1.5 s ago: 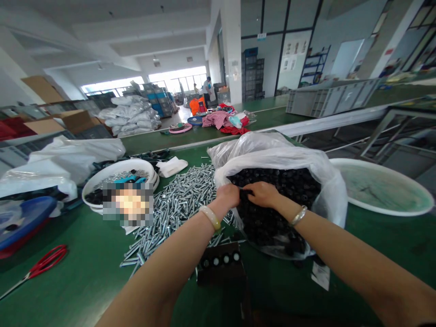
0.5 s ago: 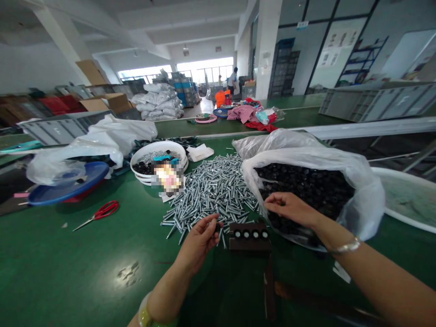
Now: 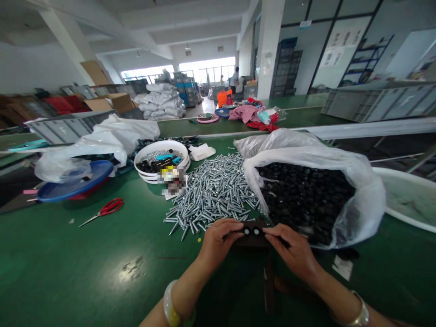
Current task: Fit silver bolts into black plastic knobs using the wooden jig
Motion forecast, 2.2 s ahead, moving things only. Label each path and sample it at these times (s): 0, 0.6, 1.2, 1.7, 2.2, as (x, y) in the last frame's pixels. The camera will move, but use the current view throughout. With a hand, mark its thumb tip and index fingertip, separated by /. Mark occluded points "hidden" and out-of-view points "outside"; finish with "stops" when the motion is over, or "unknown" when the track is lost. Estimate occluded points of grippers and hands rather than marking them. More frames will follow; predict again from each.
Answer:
small black plastic caps: (235, 231) (226, 235) (207, 236) (232, 237) (241, 226)
small black plastic caps: (267, 232) (270, 229) (297, 224) (274, 231) (264, 224)
left hand: (240, 232)/(244, 227) (238, 232)/(237, 228) (200, 234)/(204, 227) (234, 238)/(236, 233) (251, 226)/(251, 226)
right hand: (269, 236)/(262, 232) (267, 228)/(262, 228) (299, 227)/(296, 214) (273, 234)/(271, 228) (255, 220)/(254, 228)

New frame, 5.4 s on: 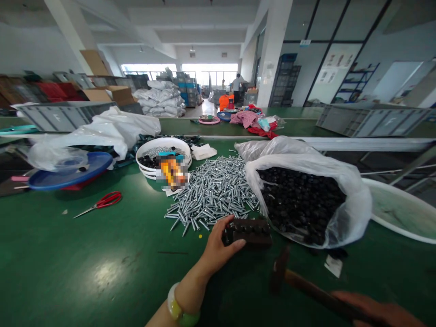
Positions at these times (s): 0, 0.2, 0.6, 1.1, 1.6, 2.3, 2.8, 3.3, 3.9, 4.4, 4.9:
pair of black knobs with bolts: (238, 228) (238, 228) (242, 229) (245, 226) (241, 221) (182, 253) (115, 280) hidden hidden hidden hidden
pair of black knobs with bolts: (257, 229) (257, 229) (257, 229) (255, 229) (263, 225) (269, 239) (300, 217) hidden hidden hidden hidden
black plastic knob: hidden hidden hidden hidden hidden hidden hidden hidden hidden (233, 198) (241, 206)
left hand: (241, 240)/(234, 216) (238, 233)/(236, 218) (249, 236)/(251, 223) (249, 234)/(252, 225) (244, 228)/(245, 220) (187, 251)/(186, 246) (107, 285)/(110, 275) outside (218, 225)/(219, 221) (243, 200)/(237, 194) (251, 208)/(251, 200)

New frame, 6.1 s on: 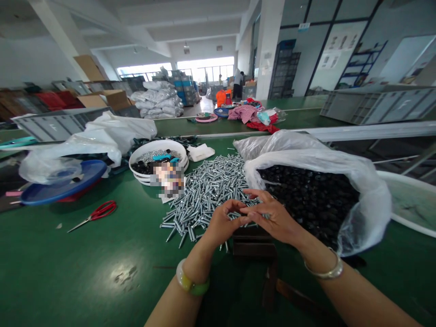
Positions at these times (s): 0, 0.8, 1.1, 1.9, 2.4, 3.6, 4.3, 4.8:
black plastic knob: (235, 215) (247, 240) (250, 240) stops
black plastic knob: hidden hidden hidden (229, 211) (230, 212) (229, 241) (246, 240) (245, 239)
silver bolt: hidden hidden hidden hidden (237, 206) (229, 241) (246, 240) (245, 239)
left hand: (251, 218)/(245, 210) (250, 244)/(249, 234) (250, 234)/(248, 219) (238, 213)/(237, 208) (239, 214)/(235, 207) (229, 251)/(231, 242) (249, 248)/(248, 234) (240, 235)/(242, 230)
right hand: (250, 214)/(241, 213) (294, 228)/(289, 221) (303, 224)/(296, 218) (249, 205)/(244, 198) (242, 203)/(240, 201) (271, 193)/(272, 194) (286, 211)/(286, 206) (283, 191)/(273, 190)

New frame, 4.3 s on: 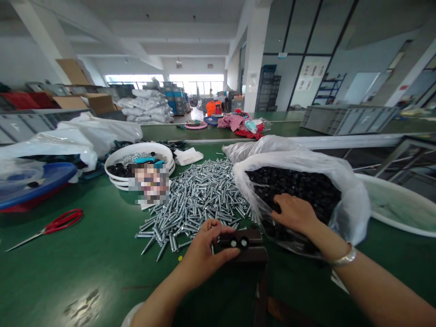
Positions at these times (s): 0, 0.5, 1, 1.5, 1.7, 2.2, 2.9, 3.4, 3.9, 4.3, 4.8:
black plastic knob: hidden hidden hidden hidden hidden hidden (205, 222) (205, 224) (209, 225) (214, 229) (212, 222)
left hand: (237, 250)/(236, 235) (227, 237)/(230, 231) (224, 236)/(228, 232) (226, 236)/(228, 231) (225, 235)/(227, 231) (224, 233)/(225, 224) (215, 220)/(211, 213) (216, 224)/(213, 216) (224, 227)/(220, 218) (225, 230)/(219, 221) (219, 231)/(213, 222)
right hand: (275, 211)/(275, 206) (271, 191)/(262, 190) (290, 189)/(282, 185) (288, 195)/(282, 192) (278, 190)/(275, 186) (273, 188)/(269, 187) (238, 221)/(236, 219) (236, 217)/(232, 219) (216, 216)/(211, 209) (227, 223)/(219, 224) (238, 212)/(239, 213)

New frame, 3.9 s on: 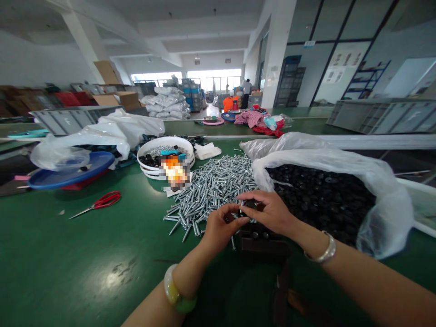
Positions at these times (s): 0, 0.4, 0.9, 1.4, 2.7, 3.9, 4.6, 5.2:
black plastic knob: (232, 216) (237, 220) (235, 213) (225, 247) (255, 233) hidden (255, 235) (255, 235)
black plastic knob: hidden hidden hidden hidden hidden hidden (246, 220) (231, 214)
left hand: (247, 219)/(243, 211) (248, 221)/(242, 213) (243, 222)/(237, 214) (225, 263)/(233, 242) (254, 242)/(254, 229) (269, 251)/(271, 224) (251, 227)/(255, 212) (235, 220)/(232, 210)
right hand: (242, 208)/(237, 201) (253, 214)/(244, 215) (266, 204)/(266, 206) (281, 230)/(279, 235) (297, 235)/(284, 225) (277, 249)/(273, 239) (255, 205)/(259, 221) (246, 210)/(245, 213)

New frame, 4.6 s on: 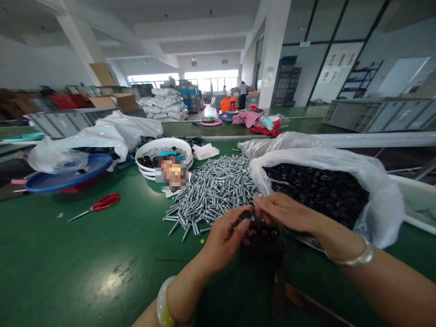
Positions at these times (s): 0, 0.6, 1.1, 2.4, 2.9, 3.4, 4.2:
black plastic knob: (244, 217) (229, 212) (227, 217) (242, 231) (243, 231) (245, 231) (241, 233)
silver bolt: hidden (237, 208) (232, 214) (242, 231) (243, 231) (245, 231) (241, 233)
left hand: (247, 223)/(252, 209) (233, 218)/(230, 208) (234, 221)/(233, 212) (246, 238)/(244, 222) (245, 237)/(245, 227) (245, 230)/(244, 222) (285, 189)/(284, 185)
right hand: (251, 202)/(256, 217) (244, 208)/(243, 211) (236, 214)/(237, 222) (286, 239)/(282, 235) (301, 228)/(296, 228) (315, 210)/(312, 204) (304, 212)/(297, 207)

